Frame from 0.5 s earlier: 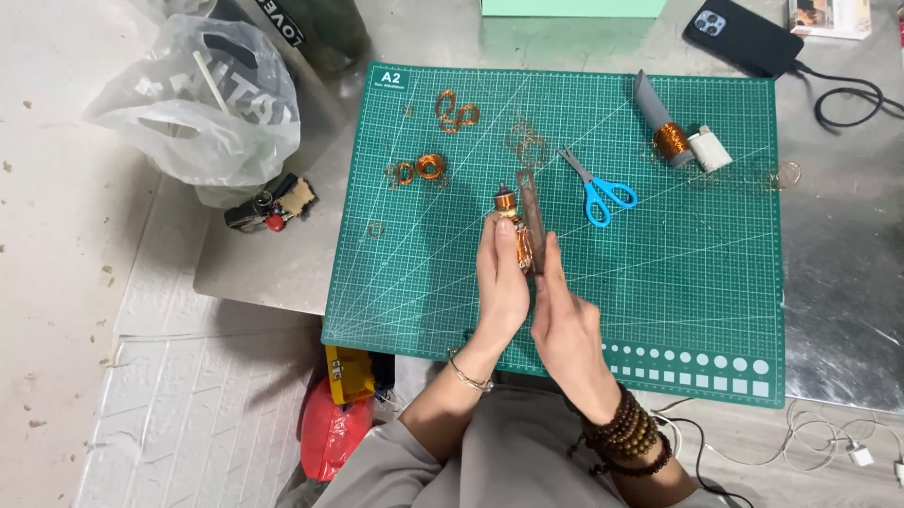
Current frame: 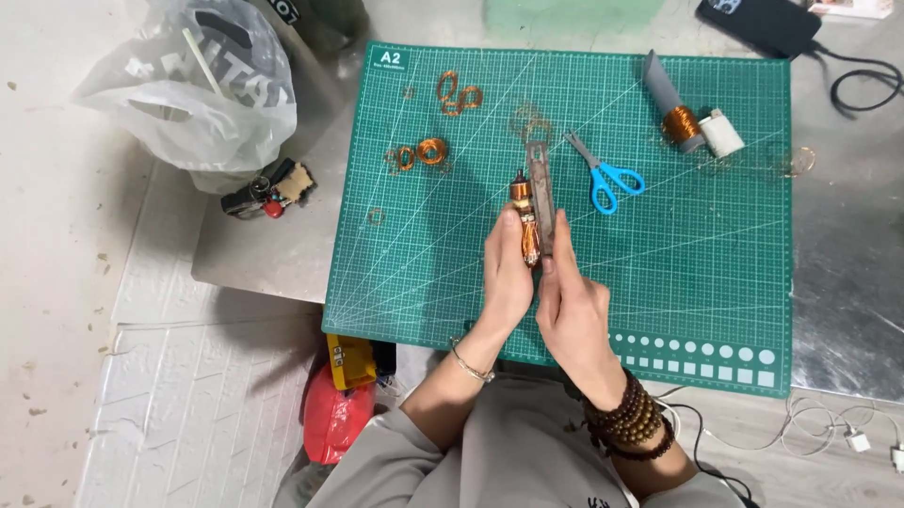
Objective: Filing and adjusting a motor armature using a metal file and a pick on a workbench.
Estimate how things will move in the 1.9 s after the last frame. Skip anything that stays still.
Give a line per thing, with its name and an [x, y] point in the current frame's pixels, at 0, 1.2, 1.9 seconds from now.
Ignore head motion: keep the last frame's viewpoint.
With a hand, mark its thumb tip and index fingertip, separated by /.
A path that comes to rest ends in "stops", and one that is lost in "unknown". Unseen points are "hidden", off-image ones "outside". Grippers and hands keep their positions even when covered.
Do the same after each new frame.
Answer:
copper-wound motor armature: [525, 219] [502, 214] [503, 213]
flat metal file: [541, 199] [518, 217] [519, 220]
left hand: [512, 214]/[538, 199] [491, 217]/[528, 214] [492, 213]/[519, 218]
right hand: [556, 271]/[562, 220] [538, 282]/[540, 233] [534, 285]/[543, 240]

